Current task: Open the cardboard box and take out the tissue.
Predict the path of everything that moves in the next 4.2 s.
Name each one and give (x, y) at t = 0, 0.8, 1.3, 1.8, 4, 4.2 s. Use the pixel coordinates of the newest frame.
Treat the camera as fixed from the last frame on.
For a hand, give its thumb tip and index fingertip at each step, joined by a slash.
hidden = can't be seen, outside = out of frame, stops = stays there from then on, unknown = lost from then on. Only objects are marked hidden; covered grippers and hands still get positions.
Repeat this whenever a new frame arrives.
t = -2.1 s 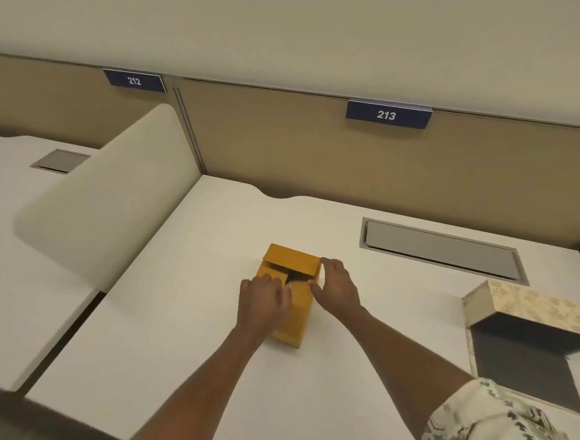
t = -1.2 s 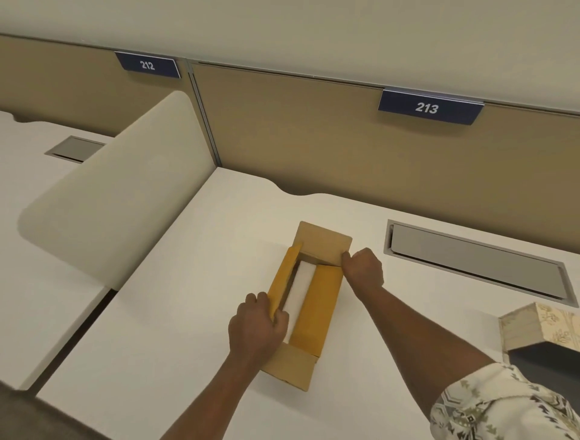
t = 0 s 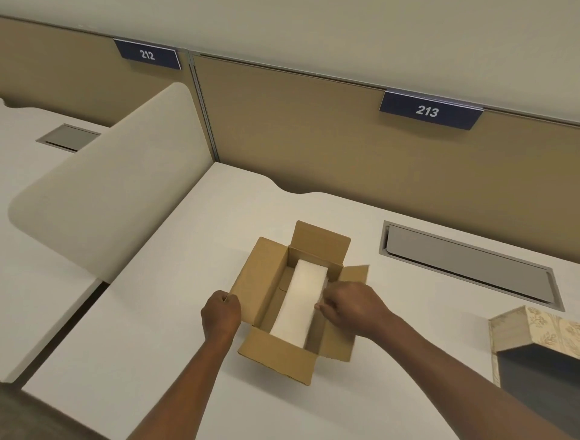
stack of white tissues: (299, 304) (299, 304) (305, 297) (306, 294) (306, 299) (306, 300)
left hand: (228, 301)/(236, 305) (254, 287)/(256, 266) (300, 302)/(290, 310) (293, 312)/(290, 321) (308, 292)/(308, 303) (308, 297)/(303, 309)
right hand: (318, 302)/(335, 308) (320, 298)/(325, 302) (310, 283)/(323, 295) (308, 291)/(320, 304) (309, 281)/(306, 299) (309, 281)/(305, 296)

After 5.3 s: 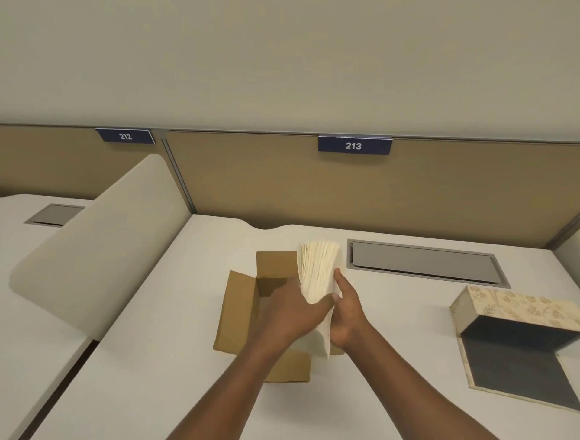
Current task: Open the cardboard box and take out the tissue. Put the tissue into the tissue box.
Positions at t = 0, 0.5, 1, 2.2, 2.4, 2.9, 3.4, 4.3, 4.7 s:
stack of white tissues: (317, 295) (384, 304) (423, 304) (464, 335) (481, 348) (491, 370) (486, 376) (521, 363) (521, 365)
left hand: (336, 293)/(308, 282) (361, 303)/(360, 306) (396, 319)/(409, 310) (428, 330)/(428, 330) (447, 345)/(441, 335) (455, 371)/(452, 350) (444, 377)/(440, 351) (486, 348)/(473, 349) (487, 347)/(473, 350)
right hand: (332, 270)/(308, 274) (394, 278)/(367, 282) (443, 281)/(402, 277) (524, 325)/(534, 320) (532, 346)/(549, 329) (533, 398)/(535, 356) (526, 401)/(528, 369) (568, 363)/(568, 362) (566, 365)/(571, 365)

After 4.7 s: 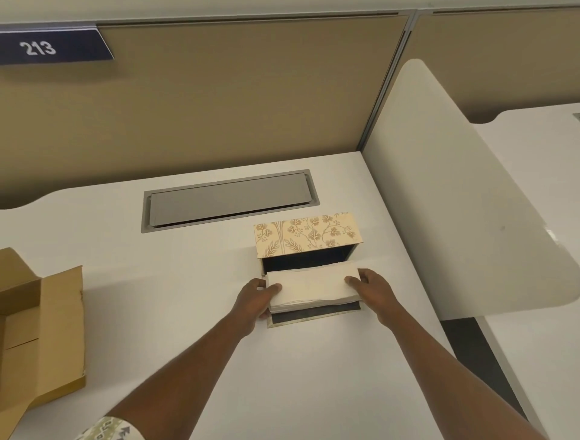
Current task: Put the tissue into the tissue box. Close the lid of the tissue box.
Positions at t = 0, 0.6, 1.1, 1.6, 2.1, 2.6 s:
stack of white tissues: (313, 288) (313, 290) (312, 289) (315, 298) (317, 305) hidden
floral tissue box: (308, 253) (308, 253) (317, 256) (317, 271) (318, 275) (316, 276)
left hand: (279, 284)/(272, 288) (265, 261)/(240, 243) (281, 264)/(272, 226) (276, 280)/(278, 261) (277, 282)/(281, 268) (279, 285)/(283, 270)
right hand: (346, 275)/(352, 272) (302, 316)/(312, 279) (292, 329)/(300, 289) (302, 338)/(311, 304) (339, 303)/(333, 309) (340, 298)/(335, 302)

